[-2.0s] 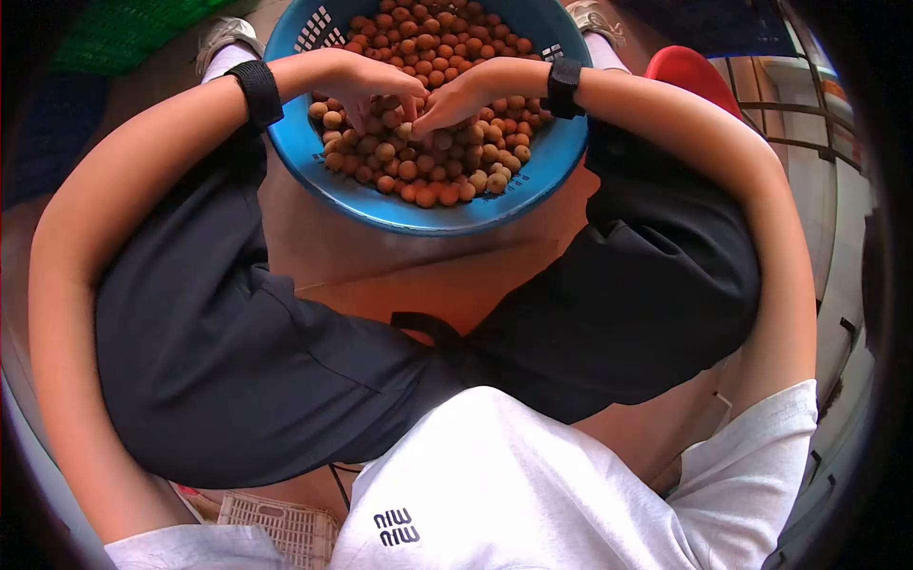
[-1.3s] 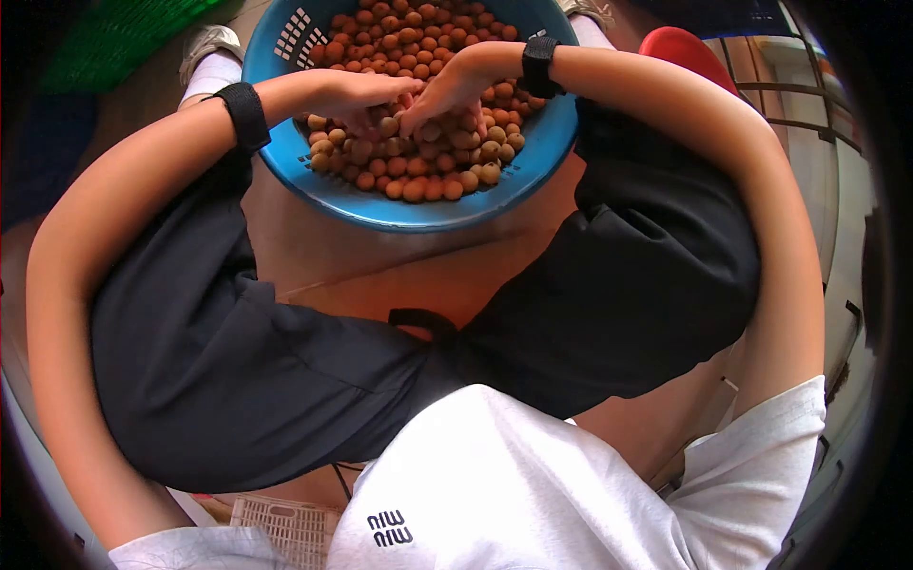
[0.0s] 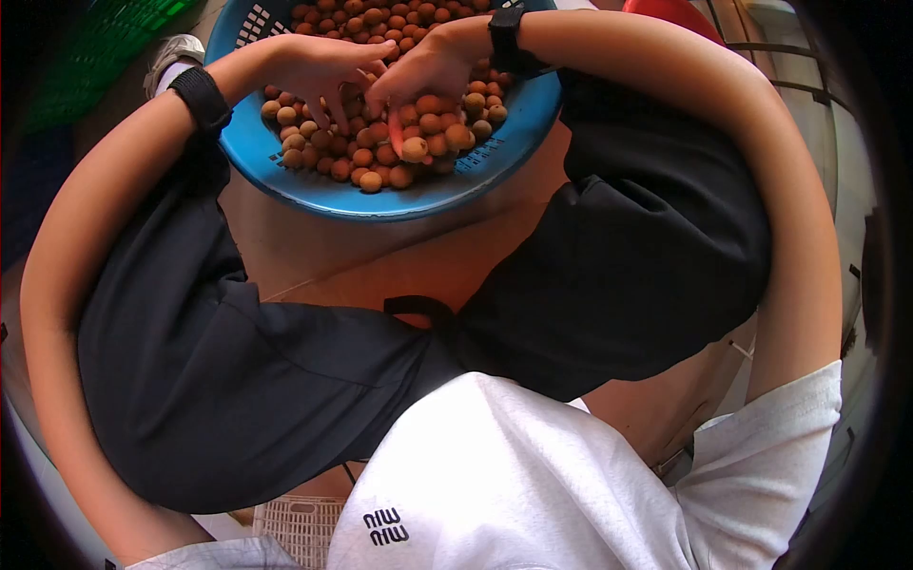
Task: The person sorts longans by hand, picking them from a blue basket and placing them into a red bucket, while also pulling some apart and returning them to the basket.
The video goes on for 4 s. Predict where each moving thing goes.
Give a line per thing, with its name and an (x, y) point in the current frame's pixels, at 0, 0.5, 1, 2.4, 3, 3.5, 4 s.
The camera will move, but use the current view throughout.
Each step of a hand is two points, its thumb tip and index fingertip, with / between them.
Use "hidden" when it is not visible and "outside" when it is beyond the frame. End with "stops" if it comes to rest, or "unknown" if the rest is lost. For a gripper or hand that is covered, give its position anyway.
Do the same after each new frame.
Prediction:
handful of longans: (432, 128) (419, 99) outside hidden hidden hidden hidden
left hand: (396, 46)/(384, 81) (390, 53)/(390, 65) (376, 64)/(383, 87) (312, 47)/(315, 24) (348, 72)/(357, 59) (356, 76)/(357, 75) (356, 95)/(354, 103)
right hand: (391, 122)/(380, 119) (380, 91)/(369, 94) outside (343, 79)/(347, 61) (331, 128)/(352, 97) (342, 134)/(355, 119) (385, 149)/(401, 148)

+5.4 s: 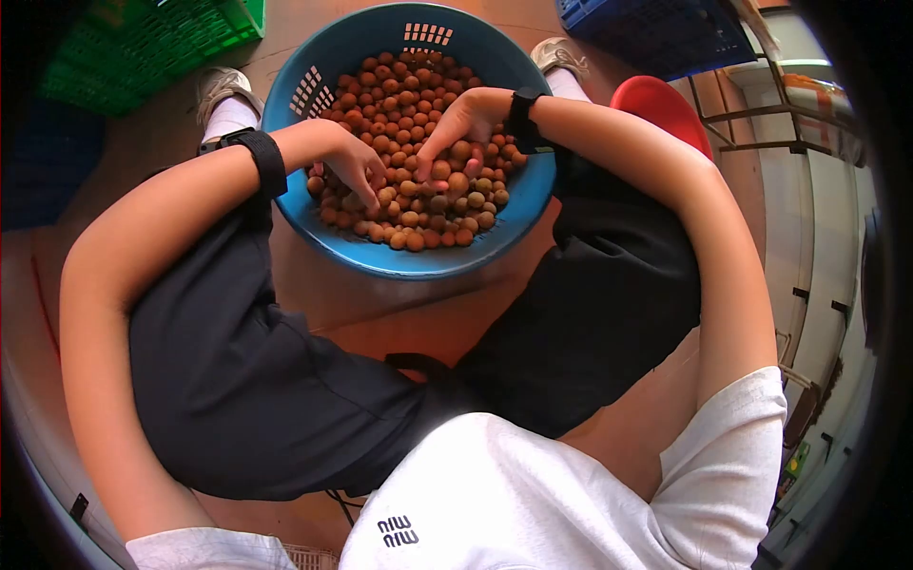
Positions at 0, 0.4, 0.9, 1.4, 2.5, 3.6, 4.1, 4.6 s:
handful of longans: (452, 167) (538, 32) (655, 160) hidden hidden hidden hidden hidden
left hand: (370, 206)/(364, 193) (341, 196)/(345, 196) (347, 184)/(344, 184) (467, 162)/(477, 152) (405, 53)/(406, 30) (364, 101)/(365, 63) (394, 156)/(394, 142) (399, 155)/(398, 137)
right hand: (423, 182)/(446, 185) (525, 13)/(520, 31) (643, 134)/(637, 148) (400, 62)/(380, 89) (568, 19)/(575, 22) (435, 87)/(426, 65) (424, 146)/(427, 126) (417, 167)/(429, 166)

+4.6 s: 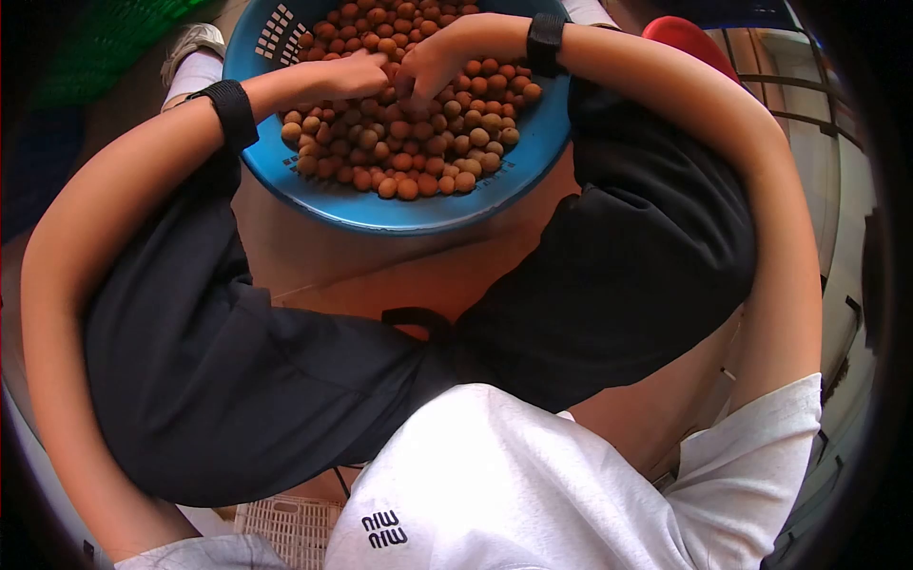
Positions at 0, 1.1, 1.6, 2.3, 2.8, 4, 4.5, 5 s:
handful of longans: hidden hidden hidden (434, 127) (433, 105) outside hidden hidden
handful of longans: hidden hidden hidden (378, 152) (372, 142) (379, 104) (408, 4) outside
left hand: (385, 90)/(387, 71) (382, 113)/(403, 102) (398, 128)/(403, 117) (411, 120)/(408, 119) (405, 114)/(403, 143) (415, 82)/(401, 109) outside/(434, 12) outside
right hand: (408, 103)/(424, 101) (408, 144)/(432, 115) (411, 142)/(422, 132) (402, 122)/(406, 118) (423, 111)/(384, 117) outside outside outside

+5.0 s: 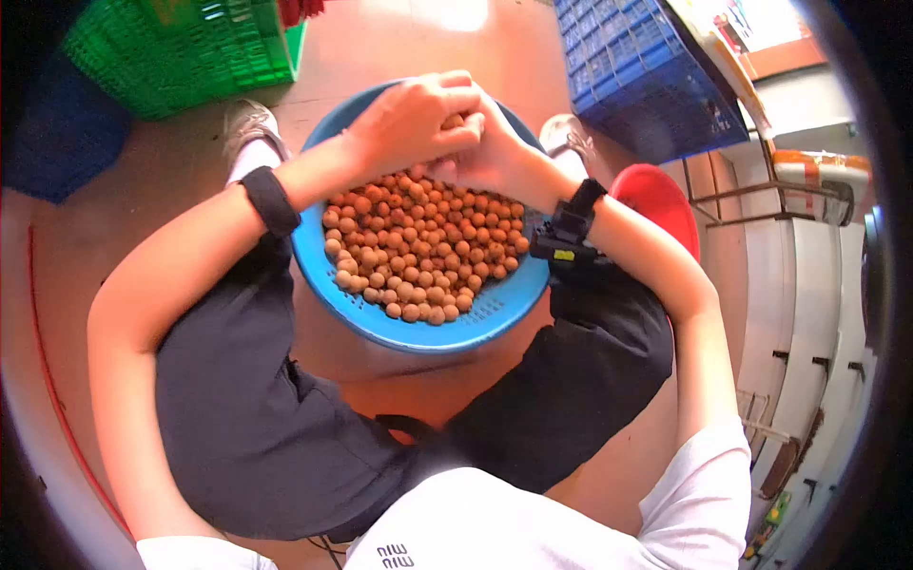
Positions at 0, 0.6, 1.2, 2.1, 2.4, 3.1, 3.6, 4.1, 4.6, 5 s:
handful of longans: (454, 125) (477, 124) (499, 124) (671, 165) (697, 175) hidden hidden hidden hidden hidden
left hand: (473, 123)/(470, 113) (517, 113)/(536, 97) (502, 111)/(531, 87) (502, 66)/(512, 41) (411, 159)/(403, 152) (394, 198)/(410, 166) (398, 191)/(425, 173) (388, 190)/(421, 175) stops
right hand: (447, 88)/(425, 113) (486, 70)/(474, 84) (488, 72)/(493, 81) (630, 71)/(615, 52) (703, 161)/(691, 144) (566, 129)/(558, 123) (483, 264)/(478, 240) (479, 249)/(471, 239) (475, 254)/(481, 240) (475, 259)/(476, 241)

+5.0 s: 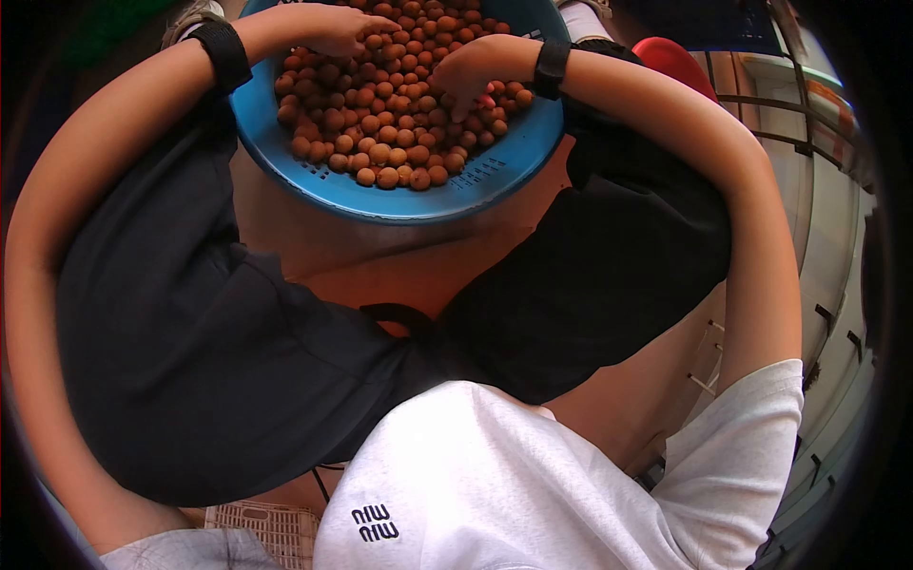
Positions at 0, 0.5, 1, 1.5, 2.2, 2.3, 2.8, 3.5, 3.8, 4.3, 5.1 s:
handful of longans: hidden hidden hidden hidden hidden hidden hidden hidden hidden (353, 132) (365, 148)
left hand: (352, 46)/(394, 27) (353, 44)/(387, 28) (368, 44)/(375, 42) (355, 62)/(365, 46) (374, 48)/(359, 46) (379, 38)/(362, 39) (394, 46)/(372, 43) (397, 78)/(362, 79) (409, 87)/(373, 97) (403, 102)/(377, 115) (415, 101)/(404, 132)
right hand: (466, 115)/(467, 94) (455, 101)/(470, 92) (430, 49)/(413, 19) (405, 73)/(422, 62) (396, 69)/(408, 62) (395, 79)/(406, 71) (392, 101)/(409, 81) (409, 128)/(431, 120) (410, 137)/(422, 130) (411, 132)/(416, 130) (388, 99)/(397, 128)

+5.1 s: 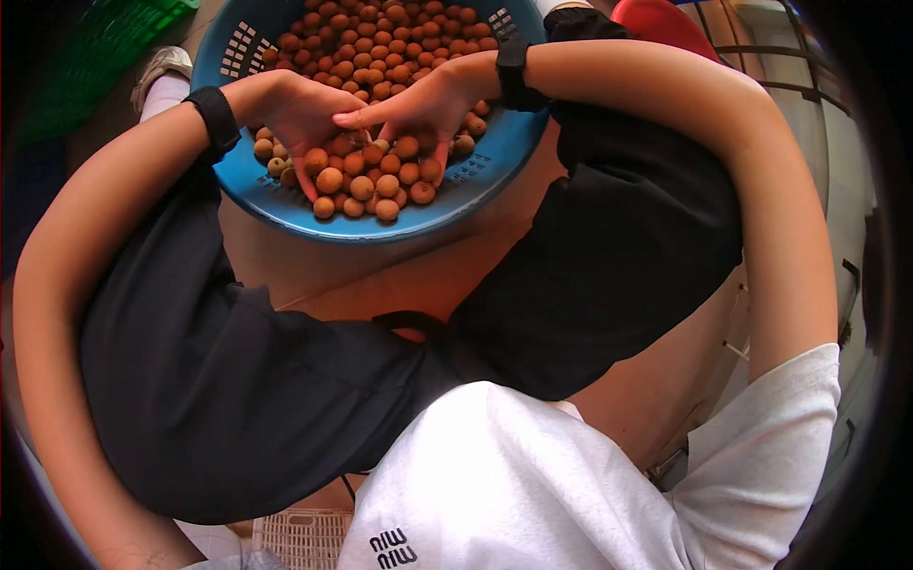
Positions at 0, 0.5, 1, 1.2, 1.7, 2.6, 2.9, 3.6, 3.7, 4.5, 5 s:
handful of longans: (401, 168) (395, 168) (388, 140) (384, 84) outside outside outside hidden hidden hidden hidden
handful of longans: (340, 171) (329, 161) (307, 139) (304, 83) (291, 8) outside outside outside outside outside outside
left hand: (377, 115)/(379, 145) (373, 107)/(372, 147) (295, 144)/(354, 106) (344, 44)/(353, 70) outside outside outside outside outside outside outside
right hand: (345, 122)/(373, 141) (349, 123)/(362, 142) (413, 146)/(322, 97) (393, 87)/(327, 40) (405, 5)/outside outside unknown

